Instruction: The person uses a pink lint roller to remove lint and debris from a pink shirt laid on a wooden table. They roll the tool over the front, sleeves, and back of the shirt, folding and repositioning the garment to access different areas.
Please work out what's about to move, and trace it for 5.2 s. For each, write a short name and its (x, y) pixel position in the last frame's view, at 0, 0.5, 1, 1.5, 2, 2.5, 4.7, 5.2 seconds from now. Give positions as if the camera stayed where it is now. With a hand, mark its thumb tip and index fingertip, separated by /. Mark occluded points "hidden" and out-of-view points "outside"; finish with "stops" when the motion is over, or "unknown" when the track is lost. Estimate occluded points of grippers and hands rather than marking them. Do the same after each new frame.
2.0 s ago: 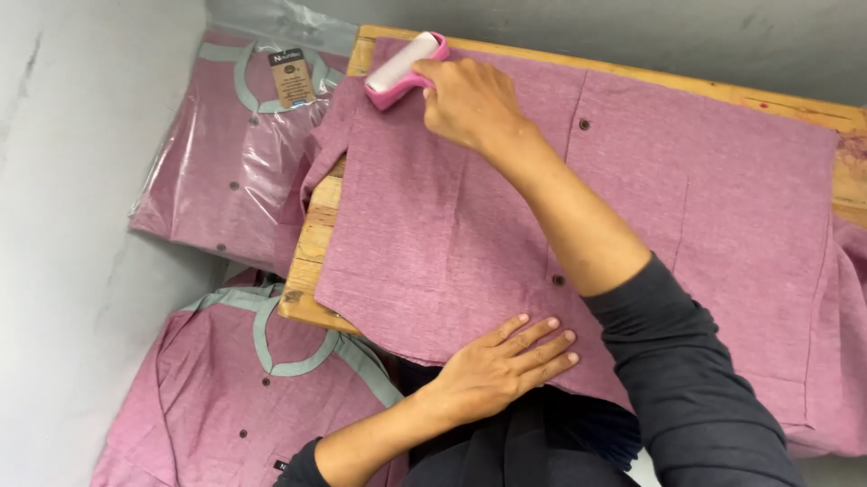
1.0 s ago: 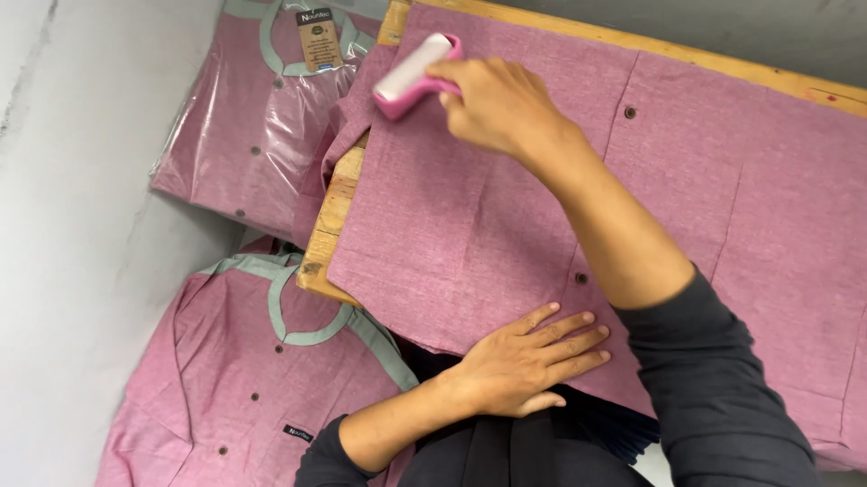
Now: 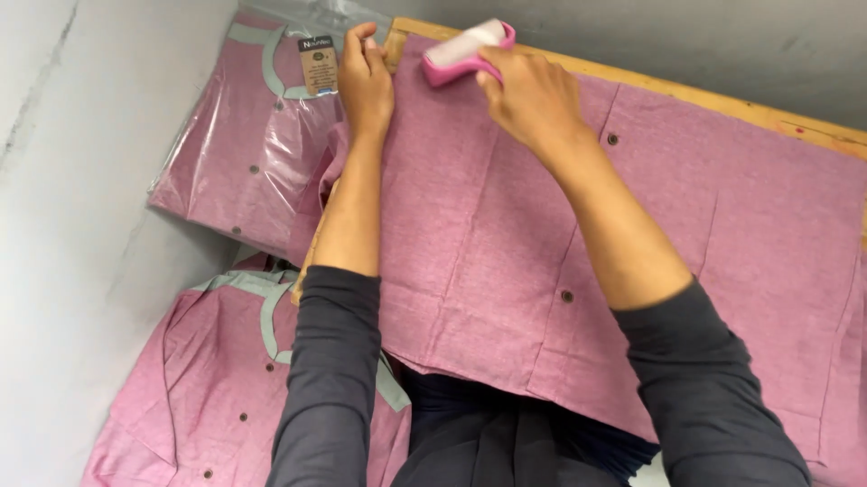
pink lint roller: (471, 55) (619, 128) (465, 56) (617, 191) (441, 129) (556, 266) (357, 287) (547, 304)
left hand: (367, 42)/(374, 29) (411, 54)/(400, 67) (401, 53)/(392, 63) (402, 51)/(394, 61) (386, 37)/(388, 51) (398, 53)/(385, 71) (384, 114)/(367, 120) unknown
right hand: (484, 77)/(482, 68) (675, 140)/(639, 119) (507, 63)/(482, 45) (673, 218)/(640, 190) (473, 159)/(455, 128) (608, 299)/(579, 269) (392, 324)/(367, 290) (609, 348)/(573, 310)

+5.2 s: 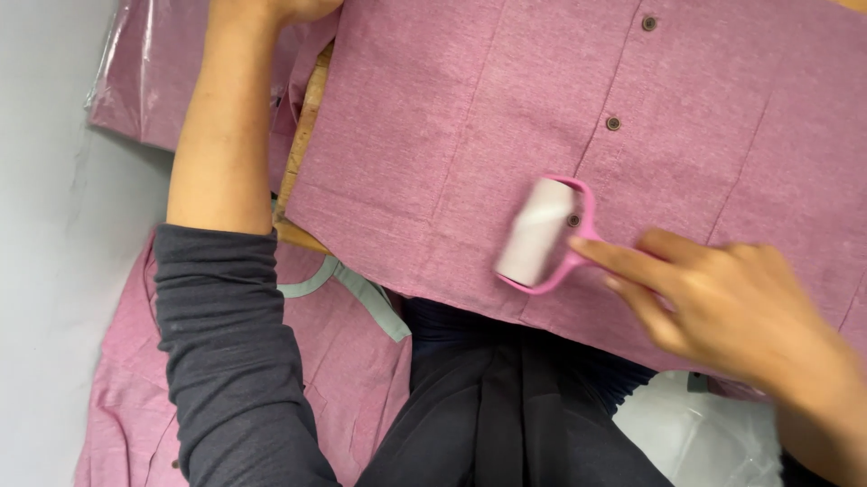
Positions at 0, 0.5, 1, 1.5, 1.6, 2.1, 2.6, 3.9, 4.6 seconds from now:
pink lint roller: (551, 237) (399, 155) (543, 114) (488, 72) (557, 133) outside (589, 81) outside (753, 116)
right hand: (619, 285)/(581, 243) (440, 204)/(414, 159) (583, 157)/(560, 116) (526, 129)/(504, 79) (605, 188)/(576, 140) outside (635, 139)/(609, 89) outside (821, 160)/(793, 117)

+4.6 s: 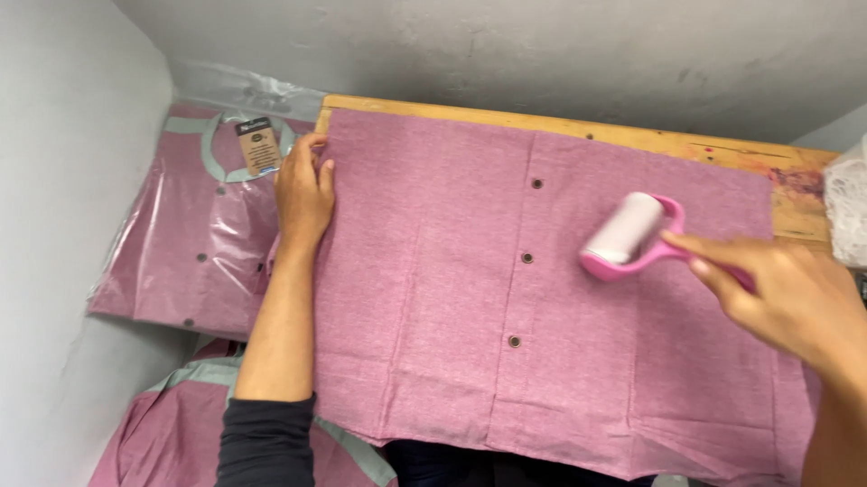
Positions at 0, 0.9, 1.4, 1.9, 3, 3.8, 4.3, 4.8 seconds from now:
pink lint roller: (639, 239) (776, 422) hidden hidden hidden outside stops
pink shirt with grey trim: (528, 279) (528, 279) (560, 301) (542, 301) (495, 442) (546, 389) (302, 410) (382, 331)
left hand: (327, 168)/(324, 140) (315, 166)/(317, 136) (402, 382)/(419, 364) (346, 180)/(318, 145) (554, 303)/(544, 322) (425, 304)/(480, 261) unknown
right hand: (697, 270)/(668, 238) outside/(818, 436) unknown

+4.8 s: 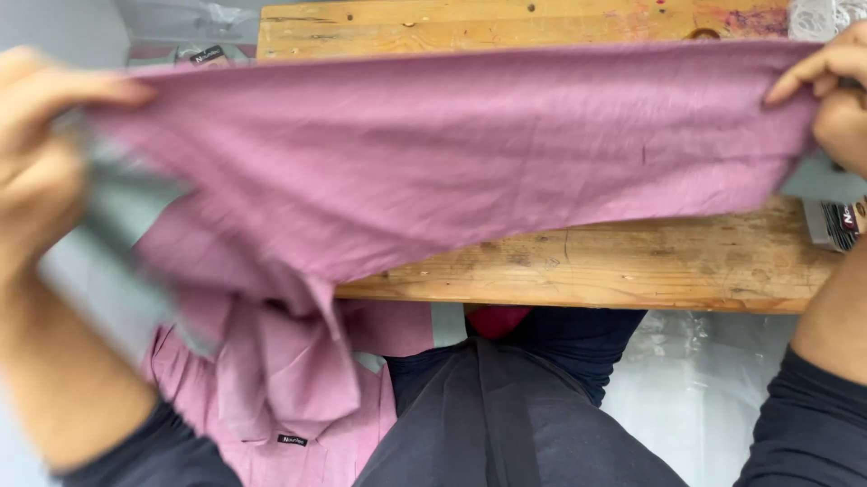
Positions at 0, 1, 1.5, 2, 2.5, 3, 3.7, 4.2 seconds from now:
pink lint roller: (853, 128) (853, 128) outside (841, 65) (410, 108) (548, 53) (600, 76) (370, 98)
pink shirt with grey trim: (332, 216) (352, 206) (353, 197) stops
left hand: (71, 148)/(134, 93) (288, 82)/(303, 69) (291, 74)/(295, 59) stops
right hand: (849, 101)/(785, 101) (661, 146)/(690, 108) (853, 153)/outside (858, 137)/(838, 161) (466, 120)/(461, 116) (621, 69)/(608, 52) (668, 75)/(658, 64) (415, 123)/(404, 106)

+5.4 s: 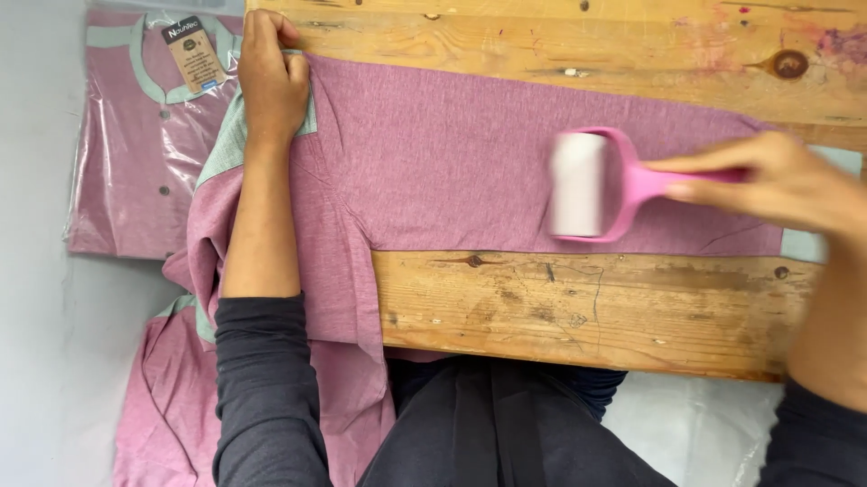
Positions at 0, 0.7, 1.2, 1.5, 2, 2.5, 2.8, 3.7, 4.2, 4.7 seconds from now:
pink lint roller: (601, 184) (403, 159) (508, 152) (425, 192) (482, 95) (644, 137) (725, 153) (697, 129) (334, 92) (448, 148)
left hand: (286, 66)/(288, 42) (279, 70)/(288, 40) (277, 70)/(291, 34) (276, 71)/(293, 31) (276, 71)/(292, 29) (281, 65)/(296, 32) (280, 65)/(297, 34) (271, 66)/(283, 37) (261, 37)/(275, 41) (284, 32)/(281, 46)
right hand: (675, 201)/(648, 168) (453, 158)/(435, 143) (583, 164)/(552, 134) (488, 193)/(461, 174) (551, 111)/(524, 80) (714, 138)/(698, 120) (799, 156)/(778, 132) (733, 177)/(698, 120) (380, 120)/(354, 86) (485, 171)/(466, 138)

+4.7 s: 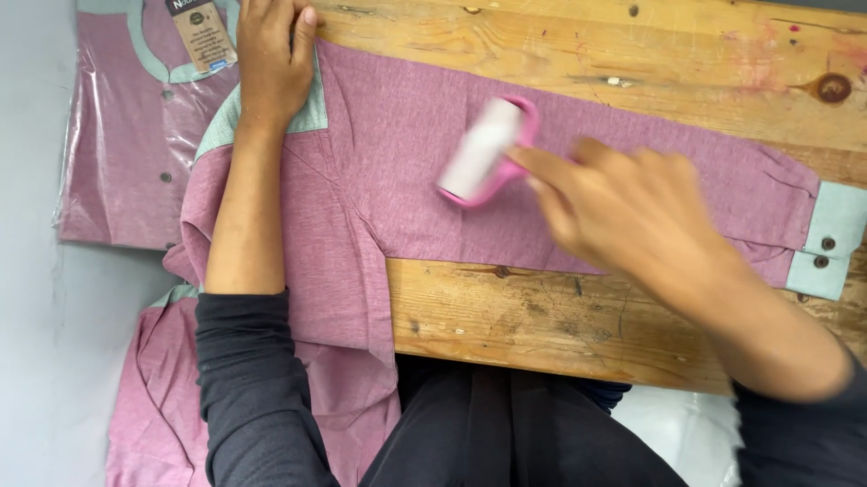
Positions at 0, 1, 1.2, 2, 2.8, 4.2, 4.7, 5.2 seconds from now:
pink lint roller: (492, 153) (567, 170) (574, 168) (571, 175) (525, 216) (604, 201) (498, 98) outside
pink shirt with grey trim: (368, 233) (368, 233) (368, 233) (368, 233) (368, 233) (368, 233) (368, 233) (369, 214)
left hand: (310, 8)/(304, 24) (304, 13)/(299, 19) (303, 13)/(297, 21) (297, 9)/(294, 14) (294, 13)/(284, 38) outside/(279, 30) outside/(288, 18) outside/(258, 52)
right hand: (533, 180)/(511, 143) (617, 189)/(582, 176) (633, 197)/(597, 173) (621, 195)/(585, 174) (579, 227)/(544, 217) (665, 242)/(641, 196) (545, 131)/(513, 94) outside

